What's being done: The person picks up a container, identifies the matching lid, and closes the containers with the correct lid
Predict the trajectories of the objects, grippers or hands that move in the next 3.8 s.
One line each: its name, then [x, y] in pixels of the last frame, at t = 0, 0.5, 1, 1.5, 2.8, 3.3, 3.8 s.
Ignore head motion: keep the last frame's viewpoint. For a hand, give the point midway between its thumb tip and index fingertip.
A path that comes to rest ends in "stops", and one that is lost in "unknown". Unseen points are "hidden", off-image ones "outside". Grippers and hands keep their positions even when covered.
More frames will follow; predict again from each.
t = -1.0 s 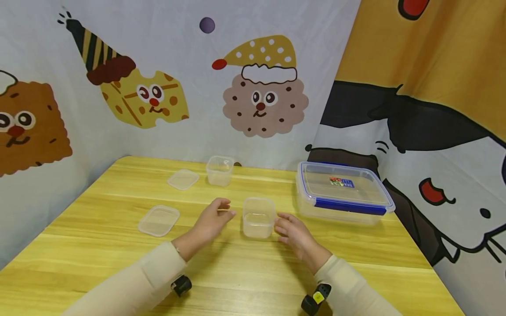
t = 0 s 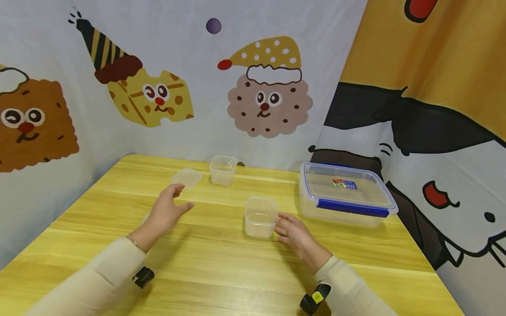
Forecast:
translucent square plastic lid: [164, 216] [164, 216] [164, 216] [164, 216] [165, 217] [168, 218] [171, 224]
left hand: [189, 195] [170, 203] [161, 209] [154, 214] [157, 218] stops

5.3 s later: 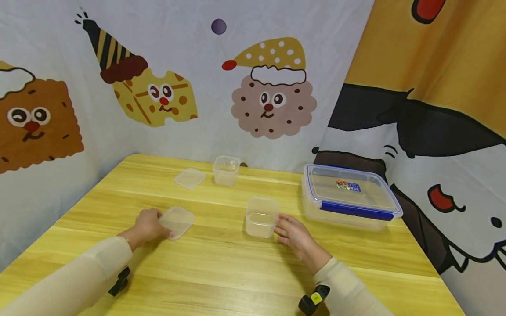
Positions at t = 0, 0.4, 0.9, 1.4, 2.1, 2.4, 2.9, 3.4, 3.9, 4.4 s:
translucent square plastic lid: [176, 222] [175, 219] [174, 215] [174, 213] [185, 204] [193, 200] [202, 193] [219, 190] [229, 189] [238, 187]
left hand: [166, 227] [165, 225] [163, 220] [164, 214] [175, 203] [184, 198] [195, 193] [212, 189] [223, 189] [232, 190]
right hand: [279, 219] [279, 219] [279, 219] [279, 219] [282, 218] [283, 217] [287, 213] [290, 207] [289, 201] [288, 195]

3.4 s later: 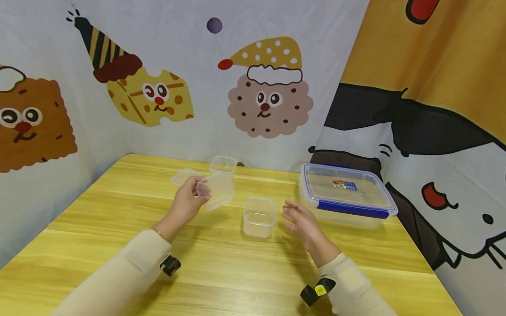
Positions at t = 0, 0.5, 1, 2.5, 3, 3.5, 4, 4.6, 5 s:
translucent square plastic lid: [216, 190] [226, 189] [236, 188] [263, 201] stops
left hand: [209, 189] [220, 189] [229, 190] [252, 201] [252, 202] [253, 199] [247, 188] [254, 188] [253, 189]
right hand: [287, 206] [287, 201] [285, 195] [274, 195] [275, 195] [277, 194] [282, 192] [281, 193] [278, 193]

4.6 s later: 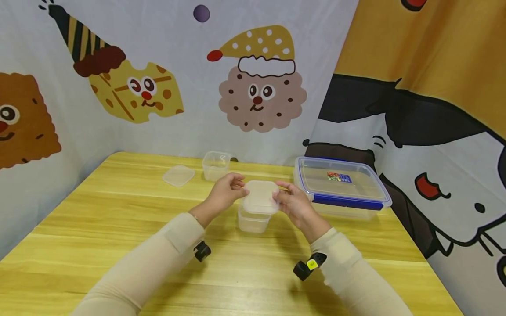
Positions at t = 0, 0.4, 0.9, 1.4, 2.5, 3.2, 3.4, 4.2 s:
left hand: [248, 185] [247, 186] [246, 188] [245, 191] [245, 192] stops
right hand: [276, 189] [273, 189] [271, 191] [270, 193] [269, 195] stops

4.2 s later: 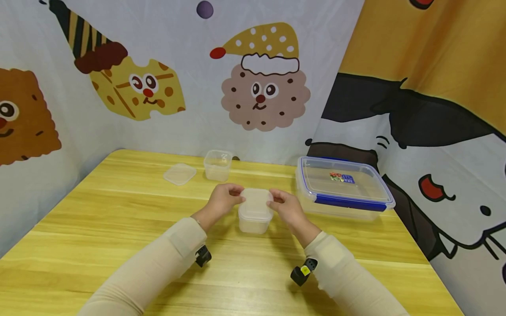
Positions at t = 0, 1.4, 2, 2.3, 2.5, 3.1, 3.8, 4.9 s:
left hand: [246, 195] [246, 196] [247, 197] [247, 198] [247, 197] [247, 199] [248, 202] [248, 206]
right hand: [270, 197] [270, 197] [271, 201] [271, 201] [271, 202] [271, 202] [273, 203] [271, 211]

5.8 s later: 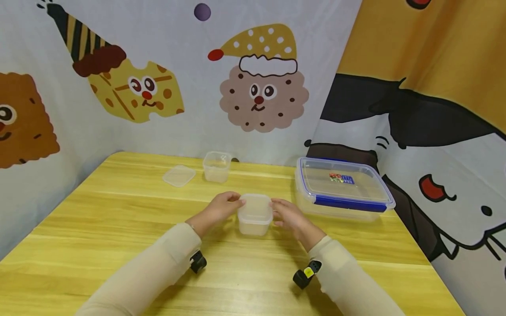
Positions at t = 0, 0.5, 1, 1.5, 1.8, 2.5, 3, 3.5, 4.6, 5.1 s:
small clear square plastic container: [255, 219] [255, 220] [256, 219] [256, 219] [256, 219] [255, 219] [255, 219] [255, 219] [257, 209] [257, 198]
translucent square plastic lid: [255, 208] [256, 209] [256, 209] [256, 209] [256, 208] [256, 209] [256, 209] [256, 209] [258, 198] [258, 187]
left hand: [244, 199] [246, 197] [247, 197] [246, 198] [245, 198] [241, 205] [241, 212] [243, 216] [245, 204] [245, 193]
right hand: [272, 202] [271, 201] [270, 201] [270, 202] [270, 202] [275, 204] [271, 212] [269, 214] [272, 204] [272, 193]

